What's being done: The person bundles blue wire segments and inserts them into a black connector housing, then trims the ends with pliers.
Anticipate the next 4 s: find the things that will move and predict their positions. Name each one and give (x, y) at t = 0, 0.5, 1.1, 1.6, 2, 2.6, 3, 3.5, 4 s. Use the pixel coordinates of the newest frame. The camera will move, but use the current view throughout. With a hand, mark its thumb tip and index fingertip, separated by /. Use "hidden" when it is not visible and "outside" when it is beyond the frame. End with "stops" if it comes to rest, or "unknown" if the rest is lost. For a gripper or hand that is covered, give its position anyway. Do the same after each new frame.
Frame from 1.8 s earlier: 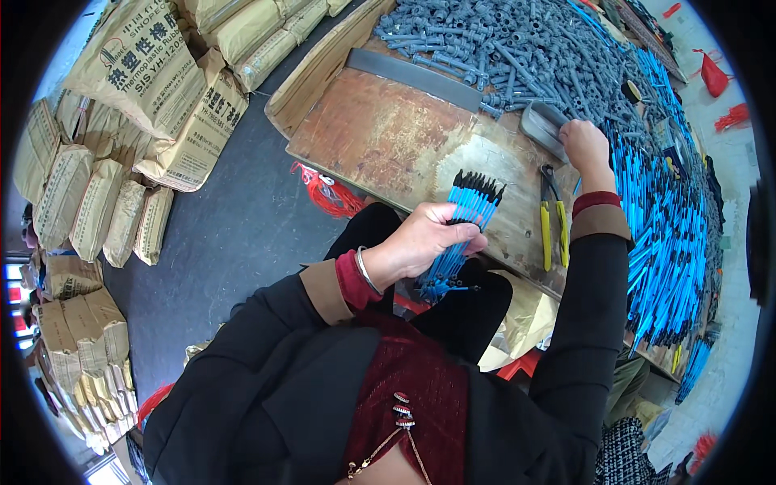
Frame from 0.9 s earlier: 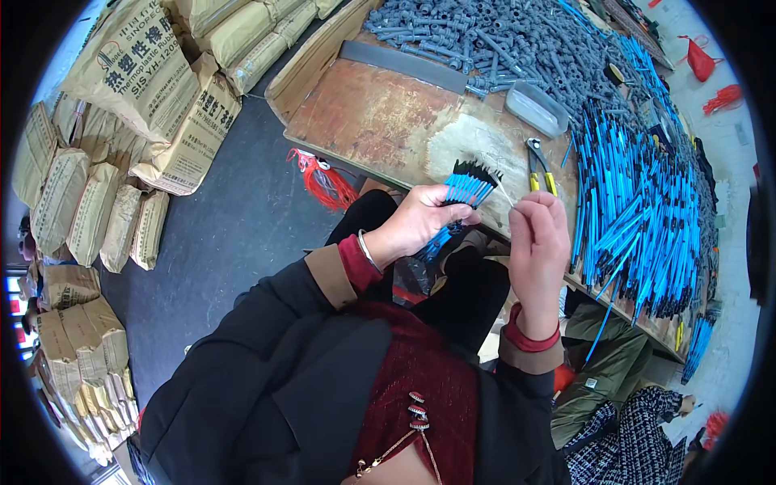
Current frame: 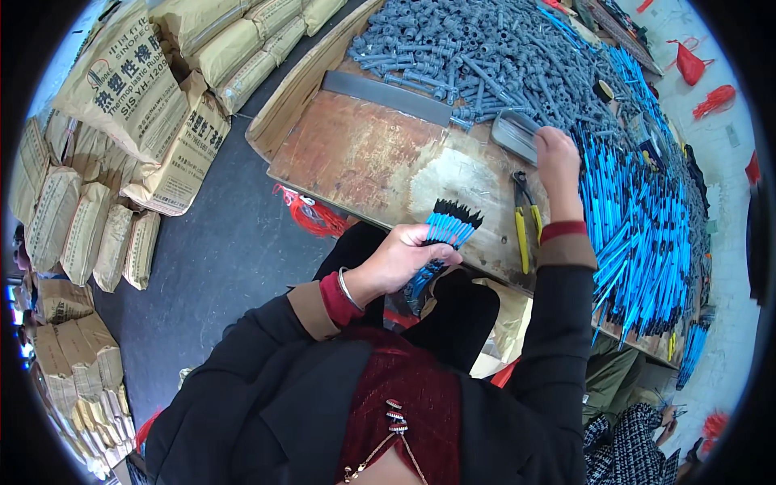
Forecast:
thin metal pin: (526, 126) hidden hidden (483, 216) (481, 217) (476, 220) (474, 219) (474, 221) (467, 215)
right hand: (541, 136)/(540, 134) (503, 239)/(500, 222) (507, 234)/(503, 219) (504, 227)/(496, 216) (497, 228)/(490, 216) (493, 230)/(487, 219) (489, 232)/(485, 221) (490, 231)/(486, 219) (488, 232)/(476, 212)

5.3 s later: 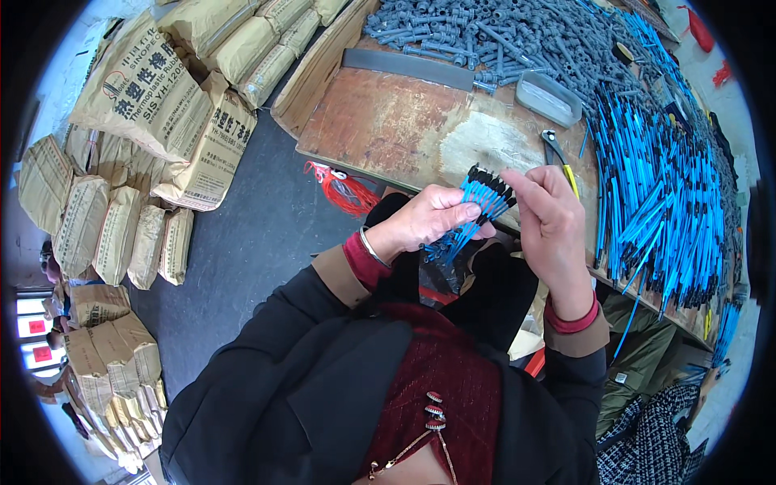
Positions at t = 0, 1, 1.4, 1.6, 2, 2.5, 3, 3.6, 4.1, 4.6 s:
thin metal pin: (491, 172) (489, 172) (488, 174) (486, 173) (483, 175) (482, 174) (483, 179) (494, 224) (466, 211) (469, 219)
left hand: (474, 209)/(491, 208) (473, 205)/(491, 204) (473, 207)/(490, 203) (474, 206)/(491, 203) (471, 207)/(488, 206) (468, 206)/(488, 208) (469, 213)/(490, 214) (483, 228)/(491, 223) (470, 240)/(482, 233) (476, 239)/(491, 228)
right hand: (522, 193)/(509, 174) (518, 201)/(504, 176) (518, 203)/(505, 178) (521, 198)/(505, 174) (511, 194)/(498, 175) (515, 191)/(498, 175) (512, 192)/(499, 178) (527, 202)/(529, 195) (552, 130)/(553, 120) (552, 100)/(551, 99)

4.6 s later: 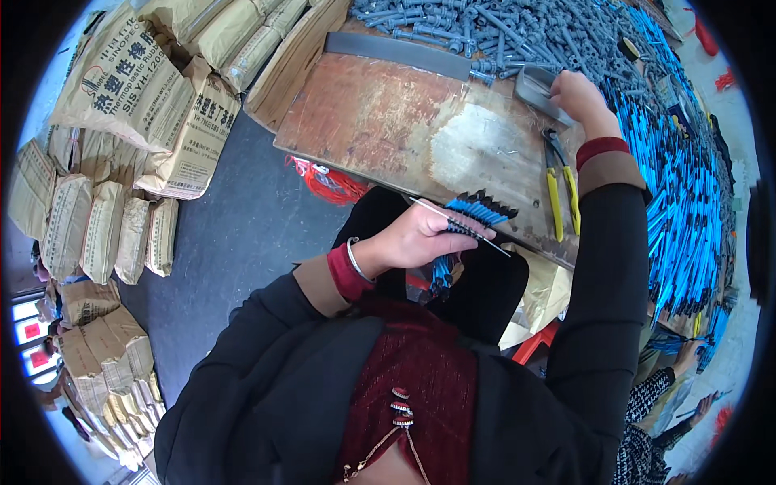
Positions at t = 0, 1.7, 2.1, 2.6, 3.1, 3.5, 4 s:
thin metal pin: (461, 227) (463, 230) (465, 235) (469, 240) (469, 235) (466, 230) (470, 228)
right hand: (555, 96)/(554, 93) (549, 252)/(552, 239) (547, 250)/(549, 236) (547, 250)/(546, 238) (554, 248)/(548, 231) (552, 247)/(546, 228) (547, 247)/(545, 227)

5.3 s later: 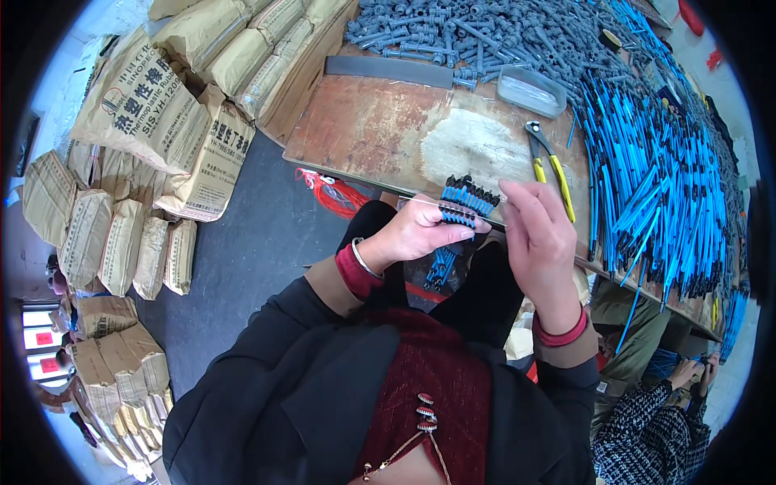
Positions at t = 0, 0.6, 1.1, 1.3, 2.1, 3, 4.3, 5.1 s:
bundle of blue ribs with black tips: (457, 218) (456, 220) (456, 225) (460, 224) (475, 208) (473, 218) (458, 219) (457, 221)
thin metal pin: (453, 212) (451, 214) (451, 218) (455, 218) hidden (471, 209) (461, 207) (462, 207)
thin metal pin: (498, 188) (490, 193) (481, 193) (485, 193) hidden (505, 188) (485, 189) (469, 189)
left hand: (466, 234)/(481, 225) (465, 236)/(479, 226) (467, 239)/(483, 229) (469, 241)/(483, 232) (499, 220)/(504, 211) (479, 238)/(494, 228) (471, 239)/(486, 232) (473, 240)/(483, 234)
right hand: (512, 204)/(506, 189) (509, 208)/(504, 192) (499, 211)/(492, 190) (503, 212)/(494, 191) (515, 180)/(505, 160) (521, 199)/(512, 180) (490, 201)/(487, 184) (482, 205)/(475, 175)

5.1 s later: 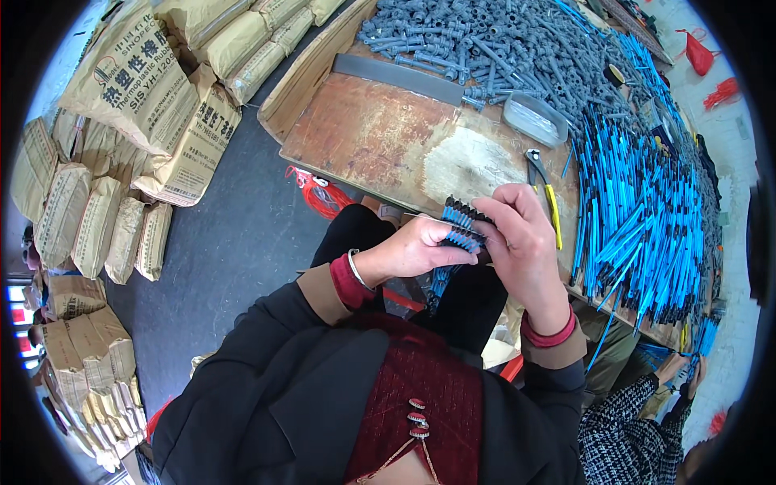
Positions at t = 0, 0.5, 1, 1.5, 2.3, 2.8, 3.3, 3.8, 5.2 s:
bundle of blue ribs with black tips: (456, 241) (460, 240) (465, 240) (461, 234) (479, 160) (445, 292) (402, 243) (429, 235) (447, 241)
thin metal pin: (460, 227) (454, 225) (457, 221) (469, 217) (445, 303) (423, 367) hidden hidden hidden
thin metal pin: (474, 213) (503, 221) (489, 210) (488, 205) (461, 283) (437, 340) hidden hidden hidden
left hand: (467, 260)/(477, 254) (466, 254)/(479, 250) (476, 251)/(487, 241) (474, 244)/(484, 236) (498, 147)/(509, 142) (439, 318)/(465, 300) (401, 258)/(416, 249) (407, 239)/(424, 237) (423, 254)/(435, 246)
right hand: (483, 229)/(483, 202) (527, 237)/(531, 234) (519, 241)/(526, 232) (528, 228)/(524, 223) (597, 220)/(600, 204) (568, 168)/(567, 161) (509, 89)/(507, 89) (510, 94)/(506, 94) (511, 97)/(507, 96)

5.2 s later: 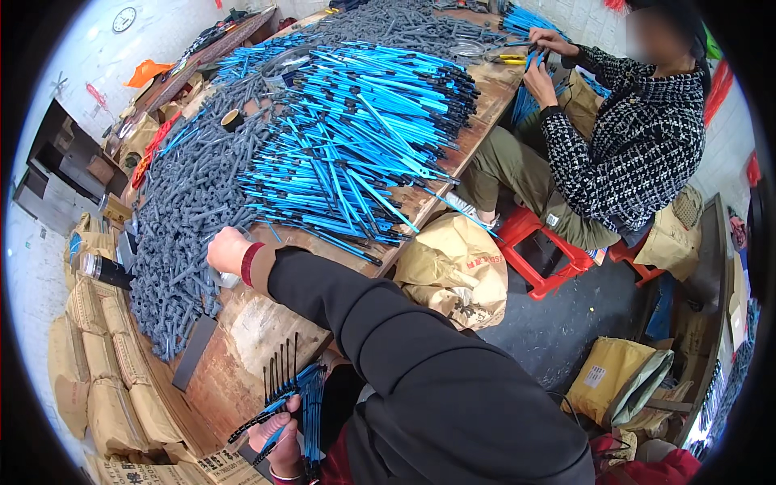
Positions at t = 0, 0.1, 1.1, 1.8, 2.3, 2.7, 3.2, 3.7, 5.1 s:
bundle of blue ribs with black tips: (289, 400) (289, 400) (291, 399) (291, 399) (294, 401) (296, 405) (329, 394) (316, 402) (308, 406)
thin metal pin: hidden hidden hidden hidden hidden (314, 450) (379, 425) (359, 427) (340, 427)
thin metal pin: hidden hidden hidden hidden hidden (283, 430) (358, 385) (334, 393) (318, 394)
left hand: (294, 419)/(287, 413) (295, 420)/(287, 413) (297, 420)/(289, 413) (298, 420)/(290, 413) (301, 420)/(294, 413) (317, 419)/(312, 405) (348, 414)/(342, 403) (332, 418)/(324, 407) (325, 418)/(317, 406)
right hand: (221, 261)/(223, 261) (221, 261)/(223, 260) (216, 257)/(217, 257) (203, 247)/(204, 243) (200, 248)/(200, 245) (227, 251)/(226, 250) (311, 293)/(308, 290) (327, 304)/(318, 301) (300, 312)/(292, 311)

